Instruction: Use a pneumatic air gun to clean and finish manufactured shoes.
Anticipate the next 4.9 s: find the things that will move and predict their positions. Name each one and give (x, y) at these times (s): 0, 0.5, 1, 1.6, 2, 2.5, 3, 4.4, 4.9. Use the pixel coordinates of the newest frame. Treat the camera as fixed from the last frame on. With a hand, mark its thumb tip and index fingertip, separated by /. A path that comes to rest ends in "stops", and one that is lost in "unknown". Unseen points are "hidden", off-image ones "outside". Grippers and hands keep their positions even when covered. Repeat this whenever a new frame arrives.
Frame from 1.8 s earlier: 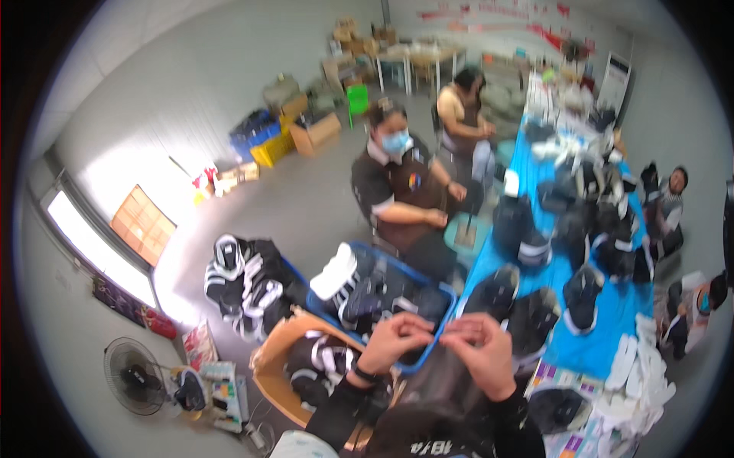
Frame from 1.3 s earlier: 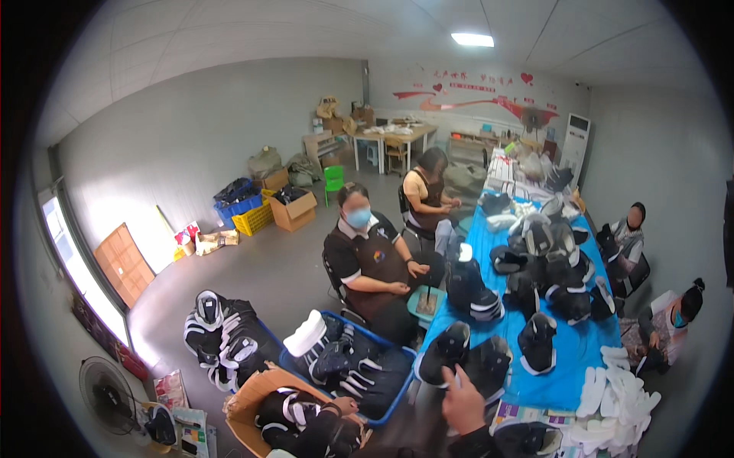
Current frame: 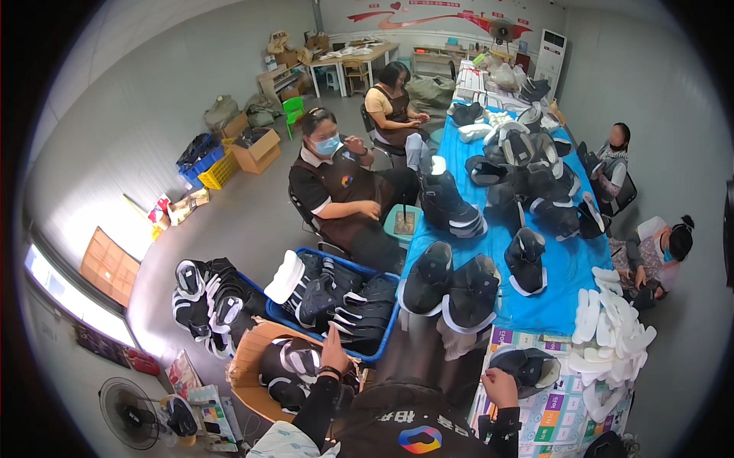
left hand: (338, 345)/(332, 326) (400, 306)/(427, 290) (429, 332)/(456, 327) (434, 326)/(463, 321) (445, 329)/(469, 319) (443, 335)/(469, 326) (438, 340)/(463, 327) (432, 336)/(458, 325) (424, 335)/(450, 317)
right hand: (481, 373)/(486, 370) (472, 360)/(472, 356) (435, 339)/(451, 331) (432, 339)/(445, 326) (454, 328)/(444, 340) (443, 356)/(436, 340) (445, 347)/(435, 341) (437, 350)/(427, 336) (449, 351)/(441, 335)

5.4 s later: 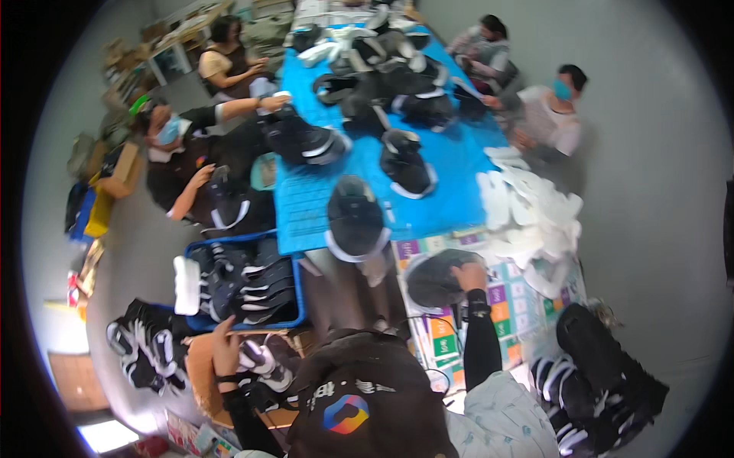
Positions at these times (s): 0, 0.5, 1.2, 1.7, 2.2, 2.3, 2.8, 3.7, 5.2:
black shoe upper with pale trim: (443, 278) (298, 217) (288, 232) stops
left hand: (229, 340)/(225, 324) (243, 364)/(238, 353) (255, 413)/(250, 406) (249, 370)/(246, 361) (306, 338)/(313, 326) (314, 342)/(322, 332) (336, 354)/(345, 336) unknown
right hand: (450, 263)/(460, 266) (322, 197)/(327, 195) (287, 210)/(290, 212) (269, 287)/(269, 280) (301, 332)/(295, 324) (308, 334)/(306, 328) (369, 371)/(369, 366) (409, 425)/(408, 418) outside

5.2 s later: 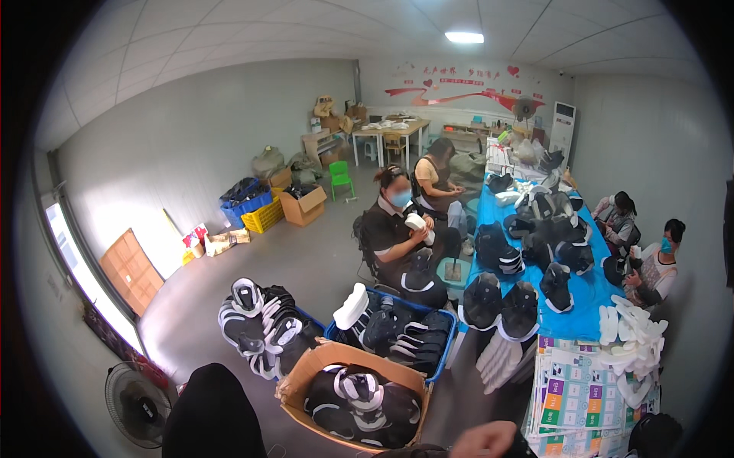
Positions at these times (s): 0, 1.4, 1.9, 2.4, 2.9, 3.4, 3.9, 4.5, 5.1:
left hand: (423, 403)/(424, 407) outside unknown
right hand: outside outside/(521, 453) outside outside outside (546, 444)/(546, 442) (566, 453)/(563, 449) (631, 444)/(635, 450) unknown

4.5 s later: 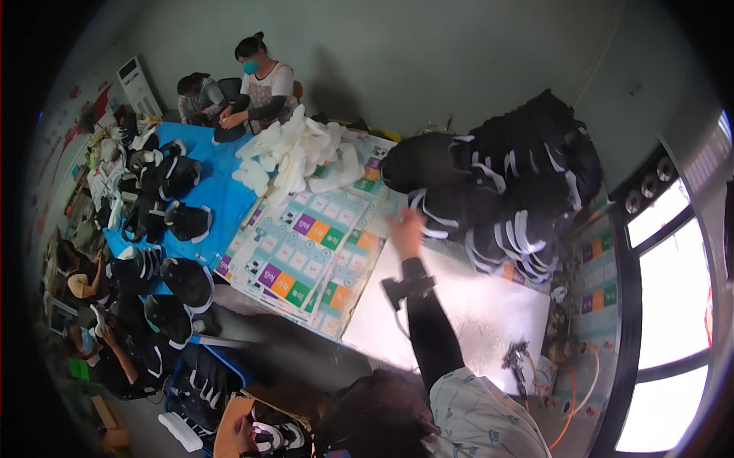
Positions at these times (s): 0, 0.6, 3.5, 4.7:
black shoe upper with pale trim: (461, 207) (448, 198) (315, 304) (327, 333)
left hand: (242, 419)/(244, 418) (254, 415)/(258, 415) (274, 391)/(265, 372) (268, 376)/(273, 370)
right hand: (380, 217)/(394, 211) (433, 154)/(443, 149) (348, 358)/(345, 334) (347, 356)/(346, 334)

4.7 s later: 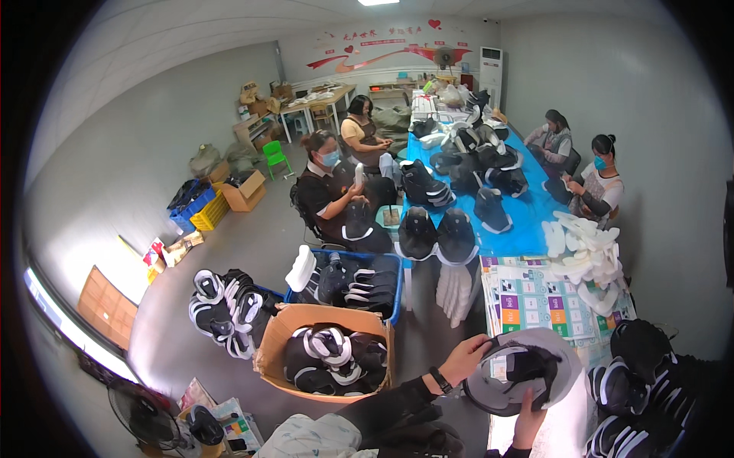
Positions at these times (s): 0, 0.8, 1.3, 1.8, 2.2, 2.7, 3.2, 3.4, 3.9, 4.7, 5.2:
black shoe upper with pale trim: (522, 370) (535, 388) (527, 389) (530, 389) (515, 407) (514, 415) (523, 416) (515, 423) (538, 401) (551, 446) (538, 445)
left hand: (492, 342)/(496, 343) (497, 345)/(499, 348) (538, 374)/(542, 367) (507, 363)/(517, 356) (496, 381)/(499, 379) (518, 381)/(517, 381) (513, 389)/(512, 386) (525, 381)/(520, 382) (527, 360)/(539, 354) (527, 434)/(535, 428) (534, 423)/(545, 422)
right hand: (529, 389)/(537, 381) (533, 405)/(530, 405) (542, 380)/(547, 375) (546, 398)/(549, 398) (536, 413)/(542, 406) (548, 410)/(550, 406) (561, 412)/(556, 408) (561, 415)/(556, 408) (571, 433)/(579, 427) outside outside/(522, 457)

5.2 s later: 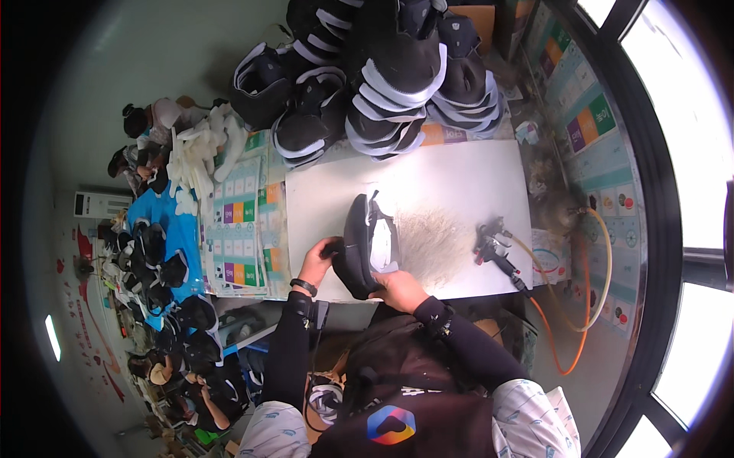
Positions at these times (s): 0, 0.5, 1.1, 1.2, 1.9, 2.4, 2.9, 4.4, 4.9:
black shoe upper with pale trim: (365, 245) (354, 250) (355, 248) (358, 247) (358, 248) (361, 247) (354, 256) (344, 250) (353, 265)
pneumatic air gun with hoses: (495, 247) (495, 247) (465, 250) (408, 275) (392, 272) (406, 257) (391, 280) (410, 274) (391, 285)
left hand: (337, 252)/(339, 233) (325, 256)/(329, 243) (326, 256)/(332, 240) (328, 254)/(334, 239) (329, 253)/(334, 239) (331, 254)/(336, 240) (329, 269)/(330, 253) (315, 255)/(317, 244) (326, 257)/(325, 245)
right hand: (371, 293)/(372, 277) (422, 281)/(417, 264) (472, 264)/(469, 248) (420, 280)/(413, 268) (404, 272)/(399, 264) (414, 267)/(413, 260) (406, 284)/(400, 277) (423, 287)/(413, 274) (405, 289)/(400, 281)

